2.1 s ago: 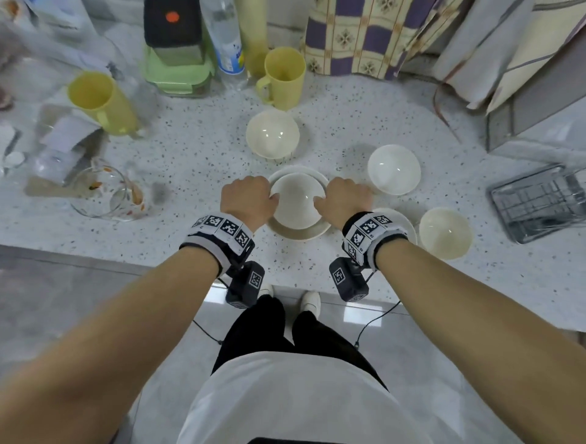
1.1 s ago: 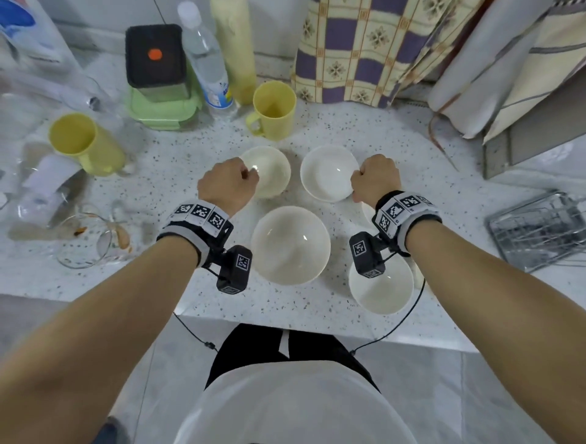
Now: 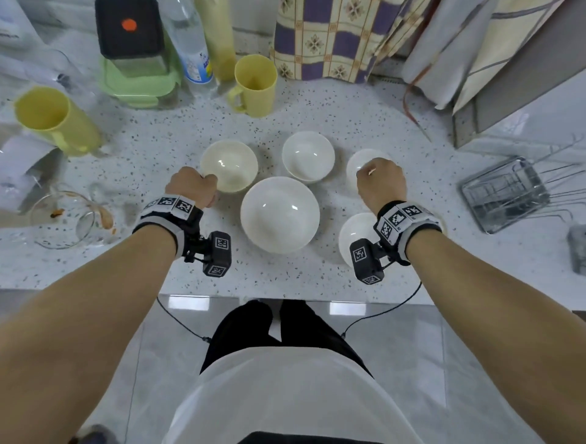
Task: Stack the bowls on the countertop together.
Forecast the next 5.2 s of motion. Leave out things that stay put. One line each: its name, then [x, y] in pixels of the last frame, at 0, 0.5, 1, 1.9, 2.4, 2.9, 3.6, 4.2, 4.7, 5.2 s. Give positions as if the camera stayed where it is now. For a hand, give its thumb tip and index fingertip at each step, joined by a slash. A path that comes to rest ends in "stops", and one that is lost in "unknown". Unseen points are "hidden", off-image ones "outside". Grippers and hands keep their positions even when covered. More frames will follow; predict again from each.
small white bowl: [308, 156] [308, 156] [308, 156] [308, 156] [308, 156] [308, 156] [308, 156] hidden hidden [333, 212]
medium white bowl: [361, 236] [363, 245] [381, 234] [279, 215] [318, 233] [319, 241] stops
small white bowl: [366, 168] [366, 168] [366, 168] [366, 168] [366, 168] [366, 168] [335, 126] [308, 151] [314, 148] [332, 191]
left hand: [210, 182]/[213, 199] [236, 202]/[226, 226] [355, 226]/[339, 215] [252, 216]/[237, 198] [291, 230]/[277, 214] [316, 191]/[301, 186] [313, 125]/[302, 130] [288, 150]/[284, 130] [290, 146]/[286, 133] [306, 195]/[298, 183]
right hand: [366, 169]/[363, 176] [385, 228]/[380, 211] [412, 227]/[406, 236] [306, 208]/[312, 214] [346, 230]/[351, 237] [400, 185]/[407, 184] [367, 136]/[363, 137] [335, 152]/[332, 151] [337, 152]/[336, 151] [369, 199]/[364, 201]

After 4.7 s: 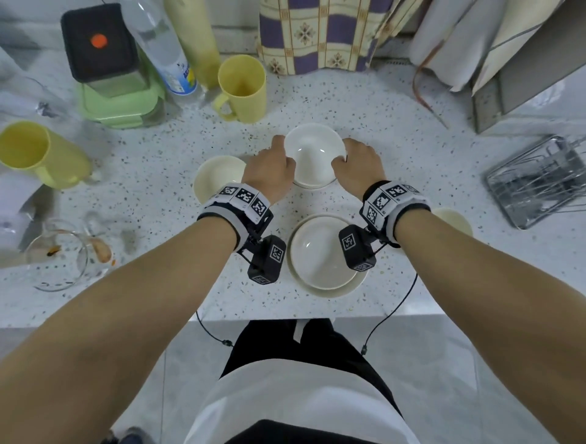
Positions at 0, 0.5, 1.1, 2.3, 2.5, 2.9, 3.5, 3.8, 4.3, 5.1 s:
small white bowl: hidden [339, 234] [328, 264] stops
small white bowl: [314, 155] [337, 212] [327, 247] [330, 260] stops
small cream bowl: [453, 223] [453, 223] [453, 223] [437, 233] [418, 199] [239, 176] [224, 179] [235, 174] [336, 205] [331, 237]
small cream bowl: [220, 179] [220, 179] [220, 179] [220, 179] [220, 179] [220, 179] [220, 179] [238, 191] [338, 230] [333, 259]
left hand: [287, 157]/[282, 142] [305, 219]/[296, 204] [300, 257]/[292, 234] [378, 258]/[380, 244] [361, 239]/[347, 221] [214, 200]/[208, 179] [196, 189]/[191, 178] [204, 181]/[203, 175] [301, 217]/[296, 207] [306, 248]/[296, 242]
right hand: [340, 159]/[339, 156] [377, 217]/[372, 218] [358, 254]/[351, 228] [455, 259]/[450, 252] [442, 229]/[431, 219] [270, 186]/[271, 189] [244, 177]/[249, 173] [258, 173]/[260, 160] [378, 213]/[375, 192] [364, 250]/[362, 233]

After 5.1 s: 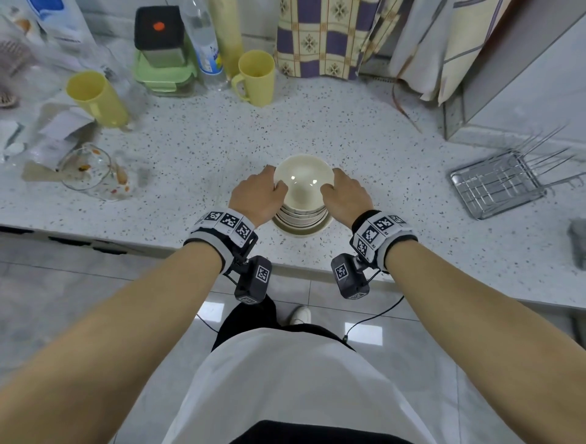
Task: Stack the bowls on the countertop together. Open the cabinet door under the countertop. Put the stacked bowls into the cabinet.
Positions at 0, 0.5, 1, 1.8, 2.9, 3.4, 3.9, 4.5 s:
gray-brown cabinet door: hidden [376, 291] [376, 291] [306, 279] [342, 348] [352, 352] [372, 365] [372, 365]
left hand: [281, 180]/[275, 181] [247, 204]/[249, 200] [201, 274]/[212, 249] [197, 277]/[208, 248] [214, 320]/[225, 281] [231, 338]/[247, 316] [272, 250]/[259, 219] [312, 223]/[295, 185]
right hand: [326, 187]/[329, 181] [363, 182]/[357, 193] [291, 277]/[285, 277] [230, 275]/[237, 266] outside [339, 417]/[357, 411] [342, 236]/[340, 223] [328, 183]/[317, 183]

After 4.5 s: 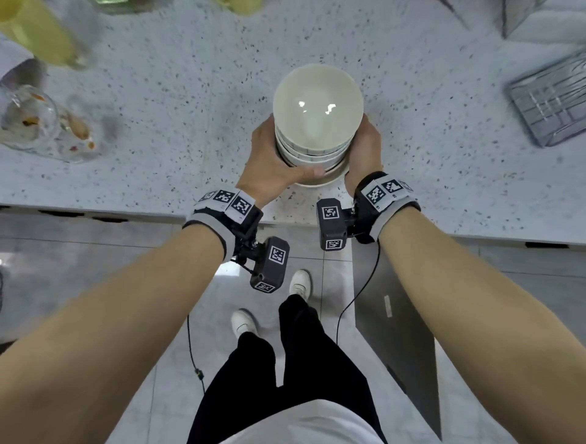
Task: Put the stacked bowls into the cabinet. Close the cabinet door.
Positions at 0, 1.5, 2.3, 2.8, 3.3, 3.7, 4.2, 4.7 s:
small white bowl: [314, 163] [316, 253] [317, 206] [314, 204] hidden hidden hidden hidden
large white bowl: [316, 174] [315, 256] [315, 214] [313, 209] stops
medium white bowl: [315, 169] [316, 255] [316, 210] [313, 208] hidden hidden hidden hidden
small white bowl: [314, 157] [316, 252] [317, 204] [315, 200] hidden hidden hidden hidden
small cream bowl: [318, 107] [322, 232] [323, 184] [320, 186] hidden hidden hidden hidden
small cream bowl: [315, 146] [318, 248] [319, 200] [317, 196] hidden hidden hidden hidden
gray-brown cabinet door: [398, 320] [398, 320] [398, 320] [398, 320] [398, 320] [389, 304] [343, 298] [320, 248]
left hand: [328, 168]/[302, 117] [316, 260]/[305, 221] [318, 214]/[307, 188] [305, 225]/[292, 197] [277, 274]/[289, 249] [236, 272]/[240, 229] [234, 266]/[237, 219] [230, 271]/[237, 220]
right hand: [347, 111]/[332, 112] [338, 232]/[330, 232] [339, 192]/[333, 186] [335, 213]/[342, 205] [361, 306]/[370, 282] [406, 348]/[434, 341] [348, 327]/[344, 316] [319, 268]/[315, 261]

